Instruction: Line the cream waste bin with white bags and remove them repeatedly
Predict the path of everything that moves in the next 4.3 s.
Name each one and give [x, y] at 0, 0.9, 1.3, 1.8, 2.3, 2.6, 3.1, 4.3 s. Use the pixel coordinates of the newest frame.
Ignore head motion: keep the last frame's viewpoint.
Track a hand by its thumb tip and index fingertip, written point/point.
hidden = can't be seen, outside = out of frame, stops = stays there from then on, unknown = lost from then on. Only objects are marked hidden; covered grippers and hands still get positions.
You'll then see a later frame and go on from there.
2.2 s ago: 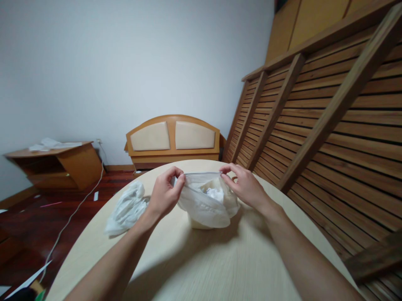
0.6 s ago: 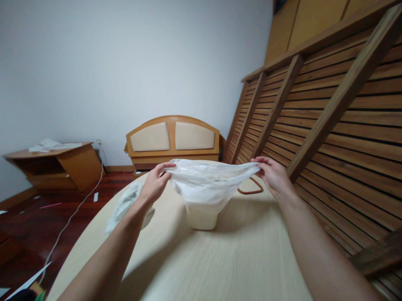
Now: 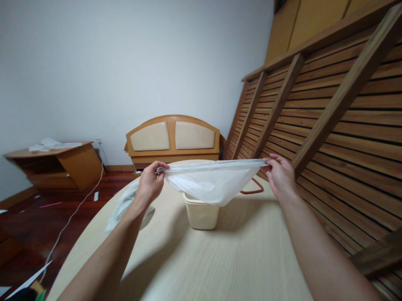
white plastic bin bag with crumpled paper inside: [209, 180] [201, 186] [201, 187] [199, 187] [198, 184] [199, 184] [207, 180] [210, 187]
left hand: [165, 172]/[168, 169] [168, 168]/[172, 169] [169, 168]/[172, 168] [170, 168]/[170, 167] [162, 166]/[162, 165] [161, 165]/[160, 165] [173, 167]/[169, 152] [203, 188]/[190, 186]
right hand: [264, 161]/[270, 156] [222, 181]/[218, 177] [219, 179]/[217, 176] [218, 177]/[216, 177] [227, 183]/[216, 175] [232, 181]/[221, 173] [234, 166]/[228, 161] [225, 175]/[220, 170]

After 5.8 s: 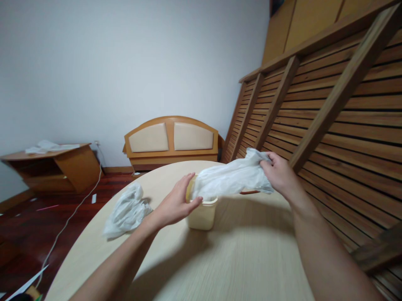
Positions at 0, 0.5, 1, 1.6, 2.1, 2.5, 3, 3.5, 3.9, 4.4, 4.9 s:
white plastic bin bag with crumpled paper inside: [231, 177] [228, 191] [232, 205] [239, 209] [239, 207] [237, 193] [239, 180] [250, 196] [232, 209] [220, 219] [211, 228]
small cream waste bin: [201, 207] [200, 206] [207, 205] [207, 204] [206, 205] [206, 203] [202, 200] [190, 189] [191, 186] [196, 178] [193, 179]
left hand: [201, 198]/[196, 174] [201, 199]/[194, 173] [209, 213]/[204, 173] [208, 211]/[203, 173] [207, 203]/[200, 175] [206, 197]/[200, 176] [203, 193]/[193, 174] [189, 182]/[180, 170] [190, 181]/[182, 171] [197, 172]/[190, 165] [204, 233]/[195, 200]
right hand: [259, 161]/[254, 158] [248, 188]/[241, 175] [225, 226]/[214, 170] [230, 197]/[216, 178] [233, 188]/[218, 178] [235, 173]/[223, 170] [251, 159]/[242, 151] [246, 165]/[236, 160] [231, 183]/[217, 179] [218, 194]/[204, 189] [206, 206]/[190, 199]

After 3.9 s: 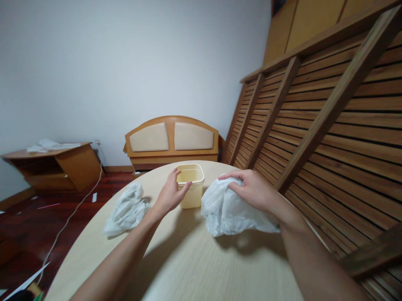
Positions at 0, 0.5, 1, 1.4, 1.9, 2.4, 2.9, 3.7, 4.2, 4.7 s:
white plastic bin bag with crumpled paper inside: [231, 209] [219, 219] [210, 227] [205, 216] [220, 219] [226, 220] [216, 216] [208, 224] [203, 223] [203, 220]
small cream waste bin: [191, 186] [196, 178] stops
left hand: [190, 181]/[182, 171] [196, 172]/[190, 165] [203, 233]/[194, 200] [178, 230]/[184, 203] [189, 230]/[184, 201] [190, 232]/[191, 211] [188, 229]/[188, 212] [189, 230]/[186, 220] [193, 233]/[190, 224] [193, 233]/[196, 214]
right hand: [230, 183]/[217, 180] [217, 194]/[203, 190] [206, 206]/[190, 199] [219, 220]/[199, 208] [239, 238]/[221, 208] [203, 248]/[201, 211] [195, 224]/[190, 210] [214, 236]/[204, 227] [231, 230]/[217, 223] [247, 230]/[229, 211]

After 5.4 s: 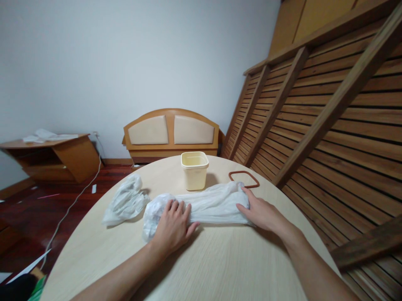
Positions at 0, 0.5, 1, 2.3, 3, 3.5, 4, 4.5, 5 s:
white plastic bin bag with crumpled paper inside: [201, 208] [200, 208] [201, 207] [205, 211] [206, 217] [209, 215] stops
left hand: [198, 221]/[191, 207] [191, 218]/[187, 207] [190, 216]/[190, 201] [192, 227]/[192, 221] [196, 236]/[196, 217] [194, 231]/[190, 220] [192, 230]/[200, 213] [192, 230]/[198, 216] [189, 229]/[198, 217]
right hand: [238, 204]/[242, 188] [251, 198]/[249, 190] [244, 210]/[245, 191] [216, 209]/[217, 192] [217, 214]/[214, 202] [252, 188]/[249, 192] [235, 200]/[230, 198] [247, 199]/[246, 194] [249, 194]/[246, 189]

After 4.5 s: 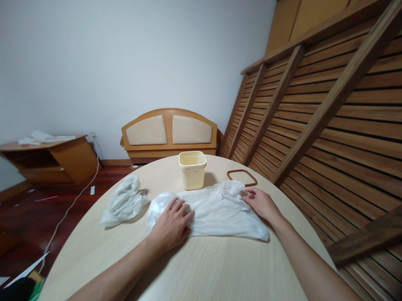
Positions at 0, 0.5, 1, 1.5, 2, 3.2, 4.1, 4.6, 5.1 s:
white plastic bin bag with crumpled paper inside: [206, 212] [206, 213] [207, 212] [206, 213] [207, 214] [207, 215] [205, 219] [202, 223] [197, 220]
left hand: [189, 228]/[195, 215] [186, 228]/[195, 216] [186, 227]/[193, 215] [185, 227]/[193, 213] [183, 225]/[194, 210] [197, 235]/[199, 216] [198, 234]/[199, 213] [203, 240]/[205, 207] [196, 226]/[197, 210]
right hand: [243, 197]/[242, 192] [246, 191]/[242, 187] [236, 198]/[235, 193] [240, 193]/[243, 185] [245, 191]/[248, 184] [243, 188]/[238, 184] [214, 216]/[215, 195] [207, 246]/[204, 217] [226, 245]/[217, 207]

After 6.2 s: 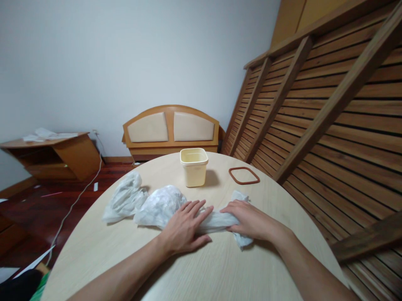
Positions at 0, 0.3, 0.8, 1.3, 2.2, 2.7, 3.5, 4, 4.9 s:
white plastic bin bag with crumpled paper inside: [179, 212] [177, 211] [174, 210] [172, 214] [166, 208] [166, 209] [166, 211] stops
left hand: [211, 241]/[213, 208] [206, 231]/[213, 220] [205, 233]/[212, 206] [206, 241]/[202, 240] [187, 198]/[195, 203] [192, 219]/[198, 207] [196, 227]/[199, 227] [195, 221]/[196, 222] [198, 221]/[195, 226]
right hand: [230, 226]/[219, 216] [238, 229]/[225, 222] [239, 222]/[227, 221] [235, 223]/[220, 219] [218, 216]/[206, 210] [208, 219]/[202, 220] [203, 224]/[195, 227] [207, 222]/[195, 222] [205, 221]/[205, 225]

